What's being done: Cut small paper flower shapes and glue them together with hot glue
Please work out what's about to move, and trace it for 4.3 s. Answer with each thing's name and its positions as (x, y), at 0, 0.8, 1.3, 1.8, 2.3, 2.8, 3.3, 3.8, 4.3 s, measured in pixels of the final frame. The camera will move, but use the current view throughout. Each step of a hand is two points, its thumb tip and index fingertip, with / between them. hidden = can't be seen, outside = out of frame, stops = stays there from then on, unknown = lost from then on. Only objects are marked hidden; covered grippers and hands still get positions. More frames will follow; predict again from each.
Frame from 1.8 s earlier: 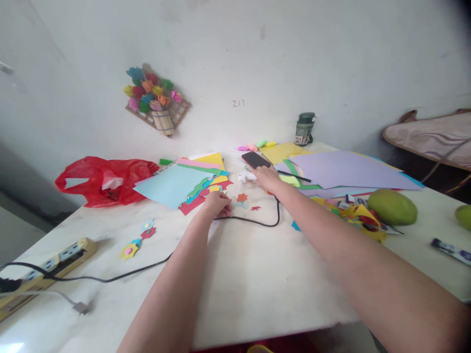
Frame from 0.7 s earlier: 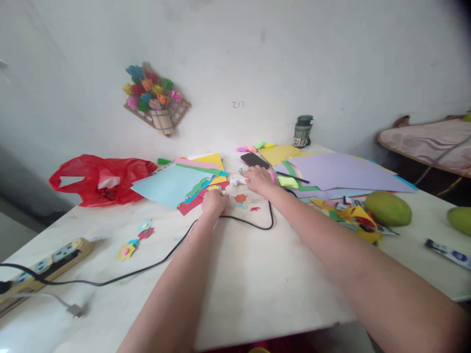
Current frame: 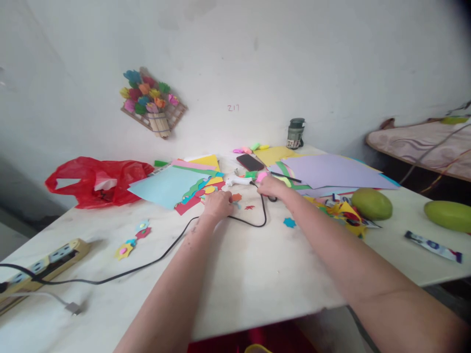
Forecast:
white hot glue gun with black cord: (237, 180) (232, 177) (229, 176) (229, 174) (229, 174) (229, 175) (229, 177) (231, 177) (238, 181)
left hand: (230, 205)/(231, 203) (252, 195)/(248, 201) (242, 186)/(238, 193) (239, 184)/(235, 188) (237, 186)/(236, 189) (241, 189)/(236, 193) (244, 193)/(237, 197) (245, 193)/(238, 197) (250, 205)/(248, 207)
right hand: (261, 191)/(260, 190) (247, 197)/(244, 198) (244, 197)/(241, 200) (241, 204)/(235, 206) (240, 200)/(238, 203) (246, 196)/(248, 203) (245, 201)/(249, 206) (254, 204)/(250, 200) unknown

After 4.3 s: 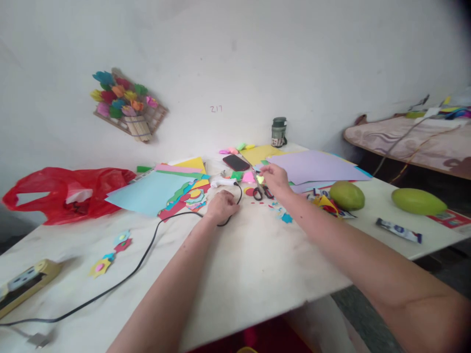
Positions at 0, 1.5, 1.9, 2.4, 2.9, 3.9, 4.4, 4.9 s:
left hand: (236, 206)/(234, 208) (229, 198)/(230, 202) (228, 199)/(228, 203) (228, 200)/(230, 203) (229, 200)/(230, 203) (226, 187)/(222, 192) stops

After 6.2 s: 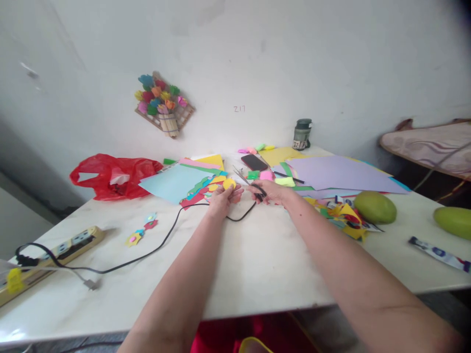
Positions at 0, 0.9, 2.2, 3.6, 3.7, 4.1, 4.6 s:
left hand: (235, 184)/(235, 185) (231, 185)/(230, 187) stops
right hand: (244, 190)/(251, 193) (239, 196)/(246, 200) stops

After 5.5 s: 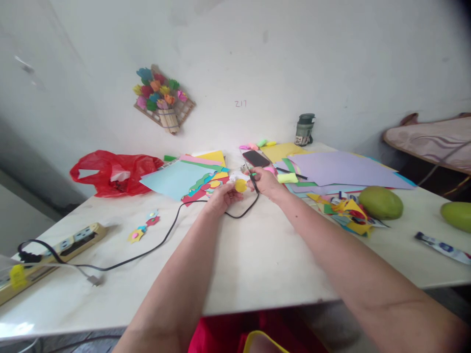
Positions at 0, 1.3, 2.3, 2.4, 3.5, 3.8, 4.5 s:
black-handled scissors: (252, 176) (246, 185) stops
small yellow paper circle: (241, 185) (225, 178) stops
left hand: (235, 183)/(238, 186) (229, 178)/(227, 181) stops
right hand: (248, 185)/(245, 176) (240, 190)/(247, 193) (239, 189)/(246, 195) (239, 190)/(247, 195) (246, 192)/(249, 195) (246, 193)/(247, 195) (244, 193)/(245, 194)

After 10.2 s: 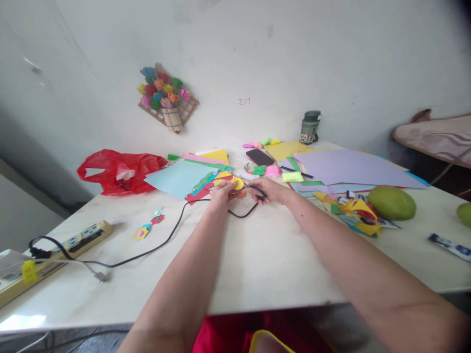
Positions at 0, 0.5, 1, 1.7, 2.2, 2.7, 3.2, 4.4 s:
black-handled scissors: (251, 186) (250, 186) (250, 186) (251, 184) (251, 184) (251, 184) (251, 184) (255, 174)
right hand: (247, 190)/(256, 194) (245, 191)/(251, 195) (244, 191)/(252, 194) (247, 187)/(253, 194) (248, 190)/(253, 194) (250, 190)/(255, 194) (248, 188)/(254, 193) (249, 186)/(251, 178)

